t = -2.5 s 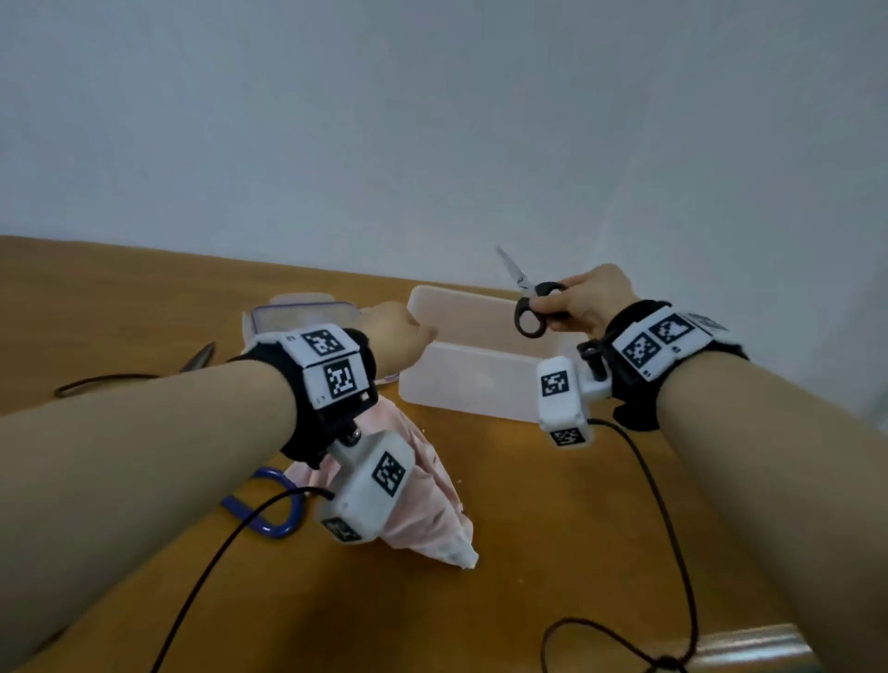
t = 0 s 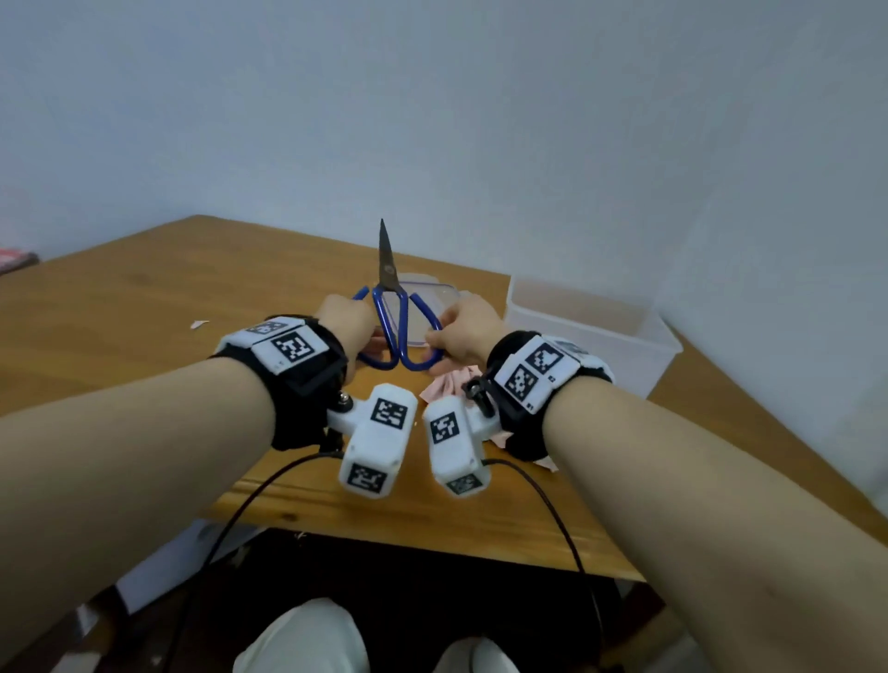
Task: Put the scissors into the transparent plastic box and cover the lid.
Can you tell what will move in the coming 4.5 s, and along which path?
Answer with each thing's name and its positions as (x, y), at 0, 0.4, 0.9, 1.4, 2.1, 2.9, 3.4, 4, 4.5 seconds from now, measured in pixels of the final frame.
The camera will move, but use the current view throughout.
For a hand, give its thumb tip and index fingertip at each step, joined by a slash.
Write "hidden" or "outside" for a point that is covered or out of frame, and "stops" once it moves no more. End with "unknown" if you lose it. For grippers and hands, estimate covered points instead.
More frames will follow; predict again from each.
blue-handled scissors: (393, 303) (433, 280) (571, 271) (595, 309) hidden hidden hidden hidden hidden
dark metal scissors: hidden hidden hidden hidden hidden (313, 309) (295, 327) (355, 280) (527, 265)
left hand: (365, 315)/(383, 312) (420, 297)/(438, 293) (520, 282)/(526, 288) (541, 307)/(545, 305) (502, 295)/(505, 291) (262, 309)/(257, 313) (244, 329)/(239, 326) (334, 309)/(326, 331) (477, 294)/(468, 315)
right hand: (425, 336)/(429, 346) (442, 330)/(466, 335) (598, 307)/(605, 303) (622, 313)/(635, 307) (573, 292)/(576, 293) (324, 337)/(345, 336) (341, 363)/(348, 354) (375, 329)/(377, 326) (548, 300)/(552, 308)

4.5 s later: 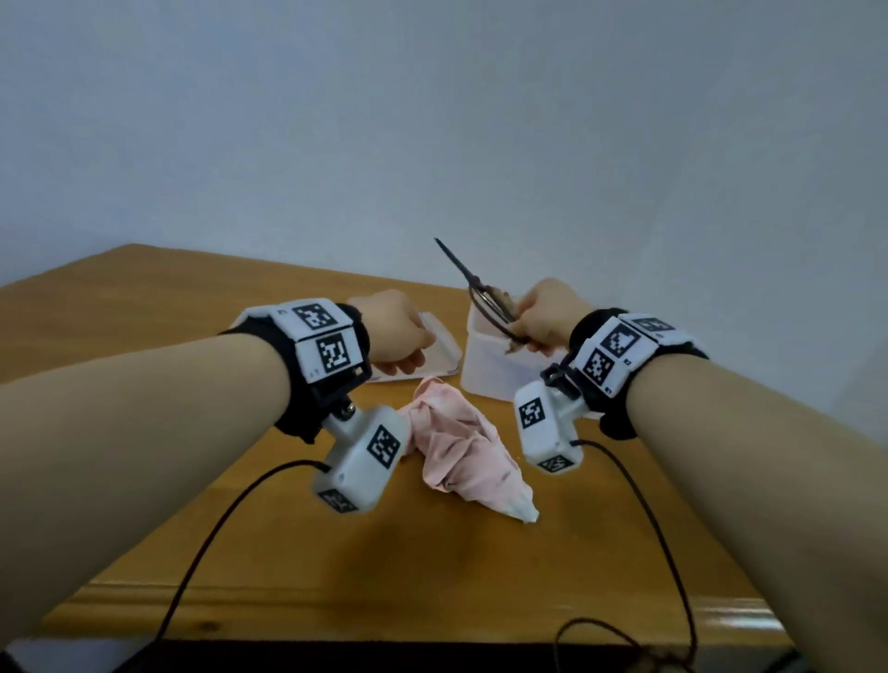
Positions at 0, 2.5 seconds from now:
clear plastic lid with purple trim: (427, 348) (364, 330)
left hand: (430, 331)/(422, 354) (281, 348)/(276, 334)
right hand: (509, 329)/(514, 338) (380, 373)/(382, 366)

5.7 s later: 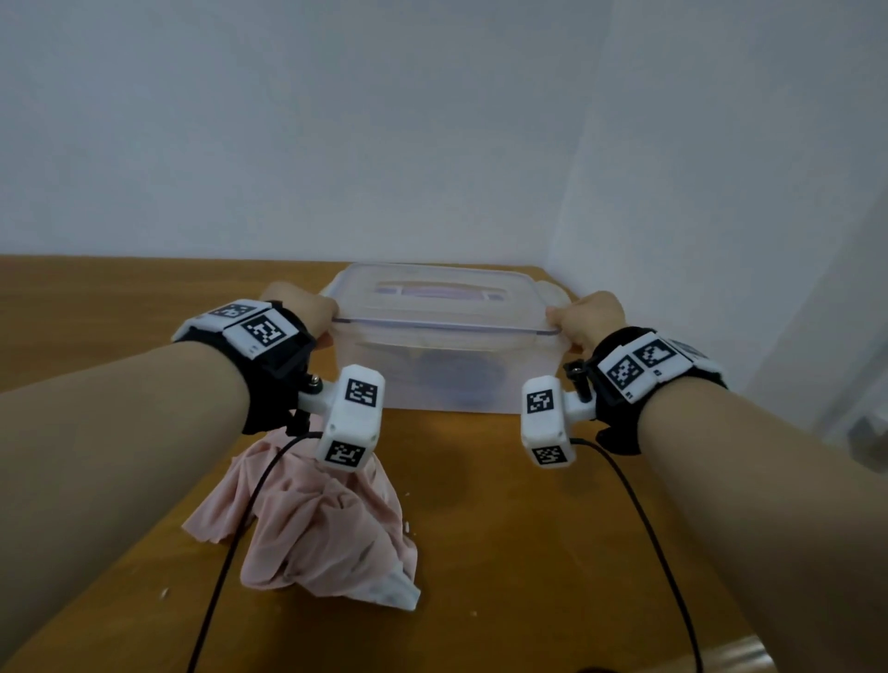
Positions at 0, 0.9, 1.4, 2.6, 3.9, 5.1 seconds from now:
left hand: (330, 312)/(324, 315) (335, 294)/(338, 305) (354, 311)/(333, 316) (347, 325)/(335, 328) (427, 335)/(407, 334) (447, 341)/(423, 337)
right hand: (544, 310)/(564, 316) (550, 317)/(551, 306) (453, 353)/(431, 319) (458, 357)/(436, 327) (558, 329)/(567, 349) (538, 317)/(548, 343)

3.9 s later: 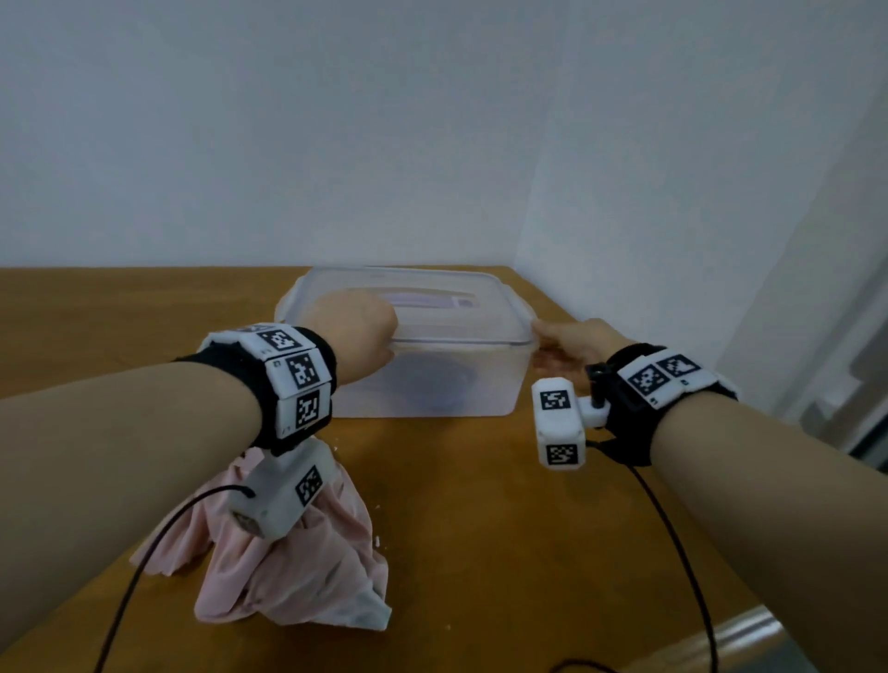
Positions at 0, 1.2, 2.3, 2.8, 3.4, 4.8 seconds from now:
clear plastic lid with purple trim: (416, 303) (423, 306) (415, 305) (424, 307) (424, 304) (456, 292)
transparent plastic box: (419, 366) (421, 370) (415, 371) (423, 372) (423, 370) (457, 352)
left hand: (392, 341)/(372, 340) (413, 346)/(389, 342) (416, 352)/(402, 332) (420, 361)/(405, 325) (423, 353)/(401, 333) (398, 349)/(372, 324)
right hand: (525, 329)/(535, 349) (505, 318)/(516, 344) (468, 376)/(506, 301) (460, 366)/(485, 303) (456, 345)/(490, 308) (473, 338)/(436, 303)

